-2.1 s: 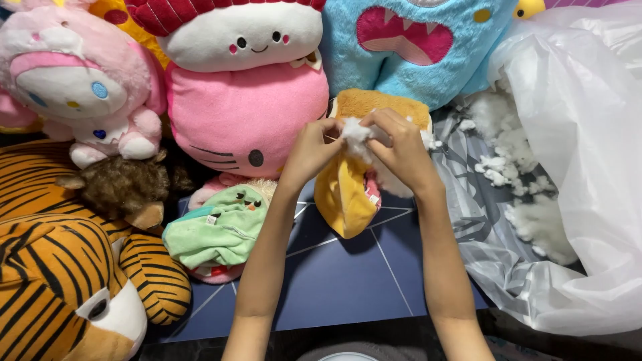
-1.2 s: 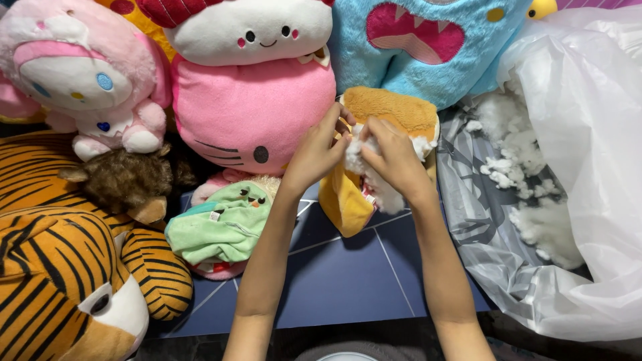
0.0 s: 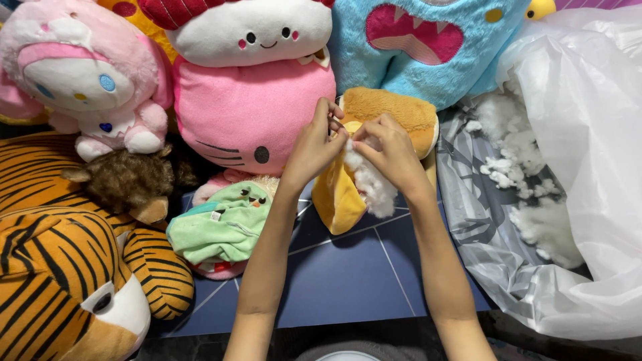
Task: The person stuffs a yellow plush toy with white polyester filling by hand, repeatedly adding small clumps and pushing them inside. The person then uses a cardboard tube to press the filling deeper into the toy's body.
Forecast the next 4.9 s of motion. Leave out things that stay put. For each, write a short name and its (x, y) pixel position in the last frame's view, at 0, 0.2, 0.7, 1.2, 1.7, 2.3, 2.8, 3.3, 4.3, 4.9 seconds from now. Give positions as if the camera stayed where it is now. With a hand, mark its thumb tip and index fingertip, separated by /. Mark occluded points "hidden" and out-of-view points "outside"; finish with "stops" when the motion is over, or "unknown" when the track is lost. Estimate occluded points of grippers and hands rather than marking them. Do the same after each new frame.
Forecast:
clump of white polyester filling: (372, 182) (377, 184) (379, 171) (378, 194) (389, 174) (379, 171) (375, 176) (382, 179) (389, 180) (370, 163)
left hand: (342, 134)/(340, 117) (358, 145)/(358, 125) (349, 134)/(344, 119) (362, 149)/(362, 129) (354, 140)/(354, 126) (348, 140)/(348, 122) (353, 142)/(353, 124) (357, 145)/(366, 146) (358, 144)/(357, 135) (341, 133)/(338, 125)
right hand: (353, 147)/(353, 142) (361, 143)/(366, 129) (358, 169)/(362, 123) (357, 145)/(367, 131) (393, 154)/(391, 142) (368, 142)/(378, 117) (363, 151)/(371, 124) (367, 149)/(370, 129) (377, 139)/(375, 120) (370, 164)/(360, 143)

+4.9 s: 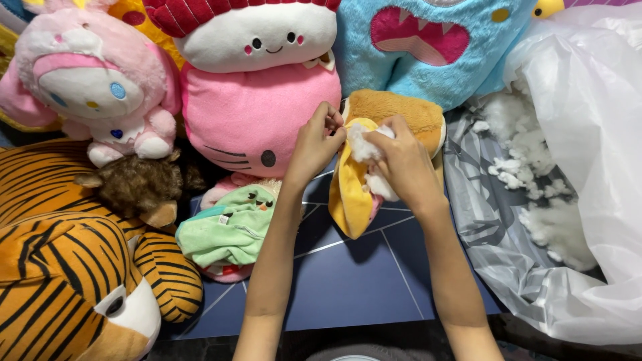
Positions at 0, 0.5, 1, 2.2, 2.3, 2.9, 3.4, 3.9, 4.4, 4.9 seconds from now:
yellow donut plush toy: (352, 186) (353, 190) (355, 192) (350, 198) (349, 197) (348, 193) (346, 194) (356, 201) (348, 198) (346, 192)
clump of white polyester filling: (373, 160) (371, 164) (374, 168) (370, 183) (371, 184) (382, 167) (378, 179) (383, 188) (381, 176) (376, 183)
left hand: (344, 131)/(341, 123) (353, 142)/(354, 129) (363, 148)/(364, 142) (359, 154)/(368, 122) (363, 154)/(371, 121) (352, 140)/(351, 126) (356, 147)/(355, 130) (372, 158)/(377, 141) (356, 147)/(355, 140) (361, 150)/(357, 131)
right hand: (373, 162)/(363, 141) (373, 145)/(375, 135) (382, 142)/(377, 125) (369, 148)/(373, 134) (372, 148)/(375, 133) (391, 144)/(383, 127) (374, 147)/(380, 147) (377, 142)/(377, 132) (380, 144)/(375, 136) (372, 144)/(378, 139)

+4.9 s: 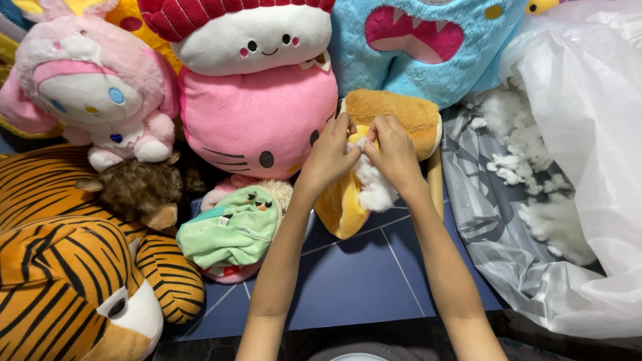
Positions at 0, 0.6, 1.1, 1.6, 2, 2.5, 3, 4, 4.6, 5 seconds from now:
yellow donut plush toy: (344, 192) (346, 189) (337, 199) (343, 194) (362, 203) (353, 197) (350, 196) (359, 182) (358, 187) (348, 181)
clump of white polyester filling: (374, 183) (377, 178) (368, 178) (374, 183) (386, 193) (383, 191) (376, 194) (387, 189) (383, 194) (374, 191)
left hand: (358, 149)/(353, 131) (358, 148)/(356, 134) (346, 150)/(345, 132) (353, 150)/(356, 129) (371, 161)/(375, 143) (358, 160)/(346, 141) (348, 153)/(344, 134) (358, 162)/(346, 129) (357, 163)/(352, 129) (352, 160)/(336, 149)
right hand: (369, 143)/(374, 139) (367, 144)/(374, 139) (371, 161)/(358, 145) (363, 151)/(366, 123) (378, 149)/(368, 131) (363, 157)/(347, 120) (352, 153)/(352, 122) (364, 145)/(347, 127) (362, 159)/(352, 129) (357, 150)/(365, 126)

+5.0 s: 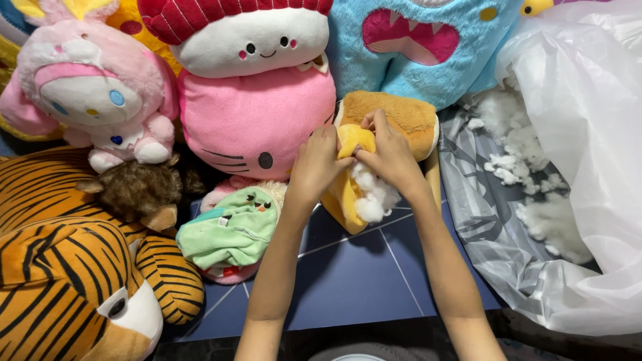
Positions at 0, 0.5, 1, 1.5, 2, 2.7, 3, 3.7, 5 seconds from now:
clump of white polyester filling: (373, 191) (368, 193) (371, 193) (367, 189) (365, 183) (359, 153) (357, 152) (348, 147) (341, 149)
left hand: (351, 160)/(336, 149) (344, 158)/(331, 151) (348, 155)/(334, 148) (355, 154)/(341, 148) (359, 144)/(345, 141) (347, 164)/(354, 141) (347, 165)/(353, 143) (341, 159)/(346, 139) (330, 151)/(331, 134)
right hand: (356, 150)/(364, 126) (397, 183)/(388, 160) (402, 186)/(390, 175) (373, 206)/(375, 183) (368, 209)/(367, 188) (369, 159)/(368, 155) (370, 159)/(369, 152) (357, 140)/(354, 130) (344, 150)/(348, 120)

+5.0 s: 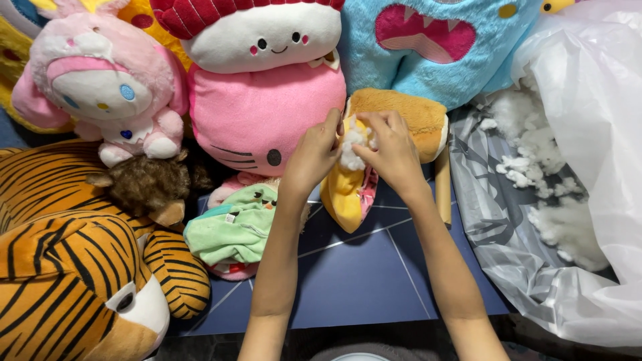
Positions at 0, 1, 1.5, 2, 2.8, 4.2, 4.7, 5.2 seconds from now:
clump of white polyester filling: (352, 148) (376, 154) (375, 155) (373, 156) (384, 153) (358, 137) stops
left hand: (341, 150)/(342, 133) (364, 159)/(353, 140) (356, 158)/(357, 140) (360, 160)/(354, 139) (366, 152)/(354, 126) (351, 141)/(340, 128) (346, 142)/(340, 126) (359, 149)/(345, 118)
right hand: (355, 149)/(359, 118) (367, 139)/(367, 123) (372, 149)/(372, 128) (359, 146)/(365, 122) (386, 160)/(383, 140) (362, 145)/(360, 136) (373, 143)/(369, 131) (369, 148)/(373, 118)

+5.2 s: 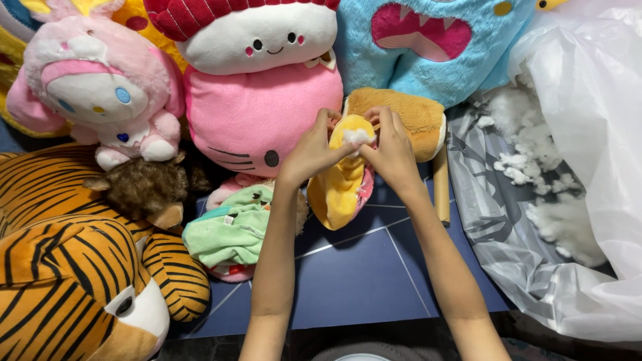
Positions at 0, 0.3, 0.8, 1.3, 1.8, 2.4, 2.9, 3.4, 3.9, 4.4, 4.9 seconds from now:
yellow donut plush toy: (341, 175) (342, 177) (341, 178) (354, 183) (352, 183) (352, 183) (354, 186) (358, 181) (352, 183) (347, 183) (374, 159)
clump of white polyester filling: (356, 137) (349, 141) (350, 143) (359, 151) (364, 154) (361, 158) (365, 157) (370, 155) (367, 169) hidden hidden
left hand: (354, 147)/(339, 117) (339, 145)/(341, 120) (346, 150)/(342, 125) (361, 149)/(348, 124) (367, 161)/(358, 125) (368, 157)/(353, 120) (359, 155)/(351, 130) (366, 156)/(361, 124) (350, 164)/(341, 148) (352, 165)/(339, 150) (344, 146)/(341, 113)
right hand: (364, 147)/(367, 116) (359, 148)/(358, 121) (353, 149)/(359, 118) (366, 149)/(355, 120) (366, 155)/(349, 124) (360, 155)/(351, 116) (367, 156)/(351, 127) (374, 152)/(361, 114) (370, 162)/(351, 129) (367, 161)/(349, 128) (415, 156)/(397, 111)

